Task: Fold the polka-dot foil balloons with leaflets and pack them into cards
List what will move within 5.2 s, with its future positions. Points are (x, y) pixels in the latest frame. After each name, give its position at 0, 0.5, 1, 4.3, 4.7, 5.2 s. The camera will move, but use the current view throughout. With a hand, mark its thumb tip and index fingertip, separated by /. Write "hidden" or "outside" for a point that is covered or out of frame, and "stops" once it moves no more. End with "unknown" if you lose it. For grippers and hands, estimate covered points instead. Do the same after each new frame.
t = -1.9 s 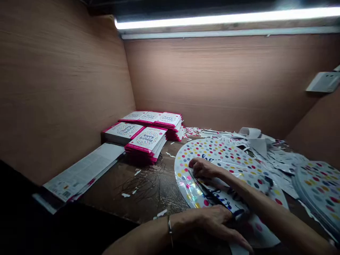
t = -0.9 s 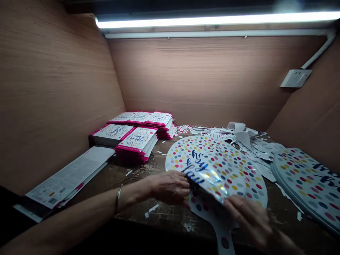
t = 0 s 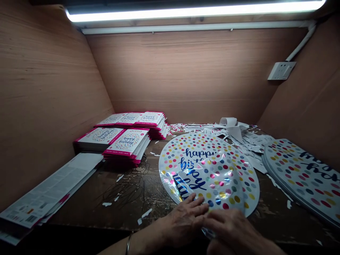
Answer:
polka-dot foil birthday balloon: (210, 186) (210, 203) (201, 187) (241, 174) (236, 179) (235, 181)
pink and white birthday card sleeve: (40, 195) (40, 195) (40, 195) (188, 189) (180, 191) (181, 192)
left hand: (206, 233)/(213, 221) (205, 237)/(209, 228) unknown
right hand: (207, 227)/(201, 222) (213, 170)/(208, 160) (217, 182)/(206, 169) (249, 174)/(252, 174) (242, 178)/(244, 173) (241, 178)/(243, 175)

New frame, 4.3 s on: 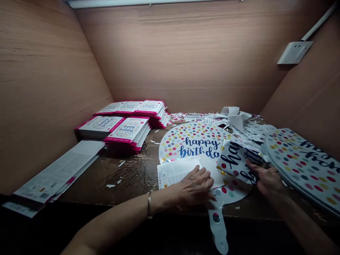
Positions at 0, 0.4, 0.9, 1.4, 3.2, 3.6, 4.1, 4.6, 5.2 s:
polka-dot foil birthday balloon: (238, 161) (232, 166) (232, 167) (230, 166) (211, 168) (207, 180) hidden hidden hidden
pink and white birthday card sleeve: (186, 174) (178, 176) (178, 176) (179, 176) (181, 177) (185, 168) (185, 168) (183, 168) (192, 173)
left hand: (216, 203)/(207, 187) (223, 199)/(209, 186) (223, 200)/(211, 188) (222, 201)/(212, 189) (226, 208)/(219, 198) (178, 174)/(178, 162) (175, 177)/(176, 161) (175, 177)/(175, 161) (207, 193)/(202, 166)
right hand: (245, 161)/(249, 161) (238, 164)/(240, 160) (237, 165)/(240, 162) (235, 164)/(238, 159) (212, 191)/(202, 173) (208, 178)/(199, 174) (194, 180)/(189, 182) unknown

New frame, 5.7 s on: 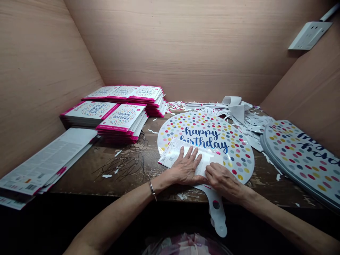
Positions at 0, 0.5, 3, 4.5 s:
pink and white birthday card sleeve: (191, 161) (195, 168) (201, 172) (190, 168)

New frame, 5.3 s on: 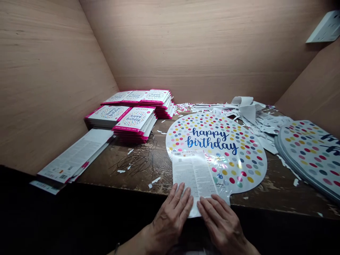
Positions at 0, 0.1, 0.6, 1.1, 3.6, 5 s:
pink and white birthday card sleeve: (194, 181) (193, 184) (193, 209) (183, 201) (132, 94) (136, 94)
left hand: (186, 214)/(195, 200) (185, 221)/(194, 209) (219, 150)/(215, 163) (203, 154)/(199, 156) (140, 98)/(142, 94) (206, 166)/(206, 167)
right hand: (208, 217)/(196, 205) (213, 226)/(199, 210) (239, 163)/(215, 146) (208, 161)/(200, 161) unknown

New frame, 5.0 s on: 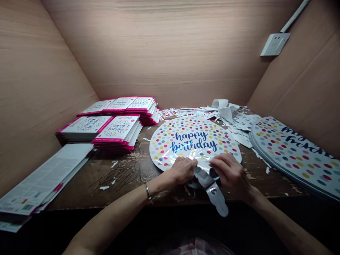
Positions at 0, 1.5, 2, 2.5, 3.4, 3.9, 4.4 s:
polka-dot foil birthday balloon: (195, 149) (198, 145) (189, 142) (175, 137) (185, 152) (187, 143) (190, 148)
right hand: (212, 164)/(208, 165) (195, 139)/(197, 138) unknown

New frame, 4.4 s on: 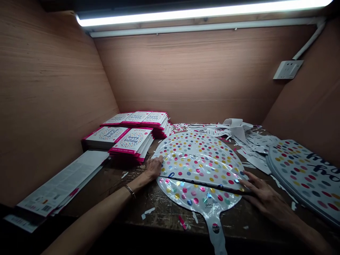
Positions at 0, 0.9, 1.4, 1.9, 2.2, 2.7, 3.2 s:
polka-dot foil birthday balloon: (201, 166) (215, 172) (207, 174) (208, 176) (207, 177) (210, 180) (211, 166)
right hand: (247, 192)/(238, 178) (190, 158)/(189, 159) (182, 163)/(184, 158) (181, 156)/(184, 154) (176, 169)/(177, 164) (180, 160)/(183, 157) (236, 196)/(222, 188)

